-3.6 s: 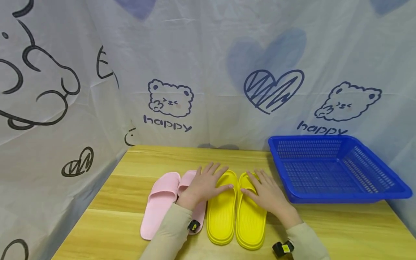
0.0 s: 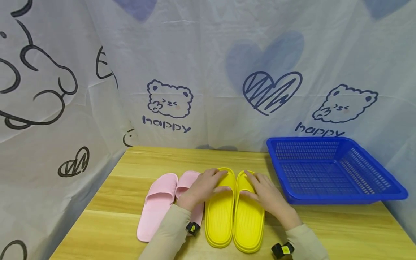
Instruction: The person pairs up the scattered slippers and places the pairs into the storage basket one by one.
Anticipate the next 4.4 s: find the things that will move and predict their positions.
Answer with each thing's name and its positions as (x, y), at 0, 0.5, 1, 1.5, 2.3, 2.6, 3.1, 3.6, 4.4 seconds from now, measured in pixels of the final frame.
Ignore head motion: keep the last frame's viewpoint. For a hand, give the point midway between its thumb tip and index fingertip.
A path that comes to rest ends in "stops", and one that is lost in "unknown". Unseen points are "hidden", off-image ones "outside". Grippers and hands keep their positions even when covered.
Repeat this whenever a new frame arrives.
yellow slipper: (220, 207) (219, 204) (219, 201) (217, 194) (211, 186) (209, 184) (206, 181) (204, 179) (203, 177)
yellow slipper: (249, 211) (248, 209) (248, 207) (248, 204) (250, 195) (251, 193) (251, 190) (250, 186) (248, 180)
left hand: (227, 178) (227, 176) (225, 174) (221, 169) (212, 162) (209, 160) (205, 158) (201, 156) (197, 153)
right hand: (240, 179) (240, 178) (240, 176) (242, 174) (248, 169) (250, 167) (253, 165) (254, 161) (253, 155)

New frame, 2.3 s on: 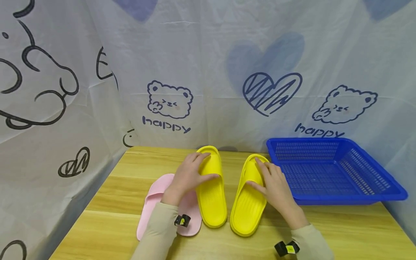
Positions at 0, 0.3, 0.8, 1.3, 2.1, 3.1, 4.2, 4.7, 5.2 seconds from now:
yellow slipper: (211, 187) (209, 185) (206, 182) (205, 180) (203, 178) (201, 174) (201, 167) (202, 166) (205, 166)
yellow slipper: (250, 196) (251, 193) (251, 191) (250, 186) (248, 181) (246, 173) (245, 168) (246, 165) (247, 162)
left hand: (212, 163) (209, 161) (205, 159) (201, 156) (197, 154) (192, 153) stops
right hand: (248, 169) (250, 167) (253, 165) (254, 161) (253, 156) (253, 150) (255, 149) stops

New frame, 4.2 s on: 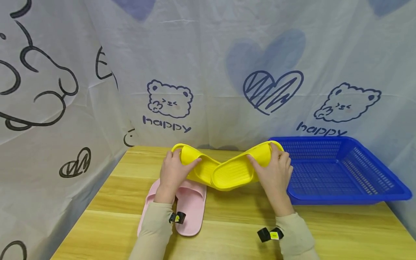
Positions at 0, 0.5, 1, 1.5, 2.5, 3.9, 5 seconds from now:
yellow slipper: (245, 168) (246, 164) (247, 161) (248, 159) (245, 159) (238, 160) (235, 163)
right hand: (255, 148) (256, 149) (258, 149) (258, 148) (254, 149) (247, 153) (243, 157)

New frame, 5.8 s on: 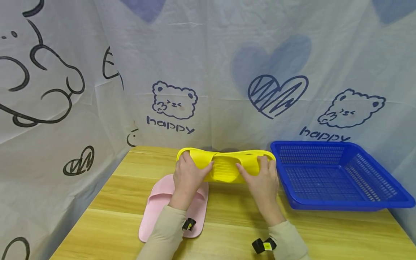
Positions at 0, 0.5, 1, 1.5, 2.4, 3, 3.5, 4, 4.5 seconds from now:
right hand: (244, 161) (242, 162) (242, 163) (240, 164) (241, 162) (241, 161) (240, 161) (238, 162) (231, 165)

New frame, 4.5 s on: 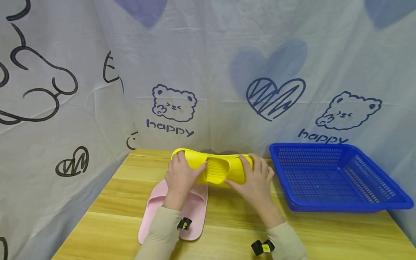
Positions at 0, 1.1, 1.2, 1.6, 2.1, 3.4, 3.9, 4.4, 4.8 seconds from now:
yellow slipper: (203, 163) (203, 164) (203, 164) (203, 163) (205, 164) (218, 164) (232, 159) (238, 158) (241, 156)
yellow slipper: (228, 170) (229, 173) (229, 173) (229, 172) (231, 173) (244, 169) (262, 163) (269, 161) (272, 159)
left hand: (195, 157) (195, 158) (195, 157) (194, 158) (196, 158) (207, 159) (213, 161) (220, 165) (229, 171)
right hand: (230, 167) (231, 172) (231, 172) (231, 172) (233, 171) (247, 165) (263, 160) (270, 159) (273, 156)

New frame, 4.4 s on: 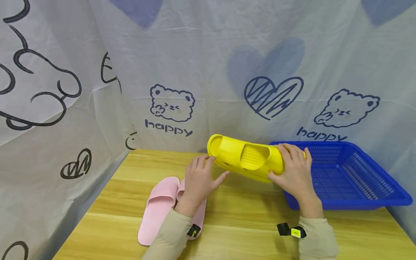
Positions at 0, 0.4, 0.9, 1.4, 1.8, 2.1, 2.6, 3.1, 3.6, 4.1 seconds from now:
yellow slipper: (237, 157) (241, 155) (248, 153) (255, 152) (261, 151) (265, 151) (271, 152) (274, 153) (278, 153) (285, 154)
yellow slipper: (268, 160) (271, 158) (279, 156) (286, 156) (293, 154) (297, 155) (303, 156) (307, 156) (311, 157) (318, 158)
left hand: (219, 164) (229, 171) (240, 178) (257, 186) (270, 193) (276, 196) unknown
right hand: (269, 158) (272, 155) (280, 153) (288, 153) (295, 152) (298, 153) (304, 154) (307, 154) (311, 154) (319, 155)

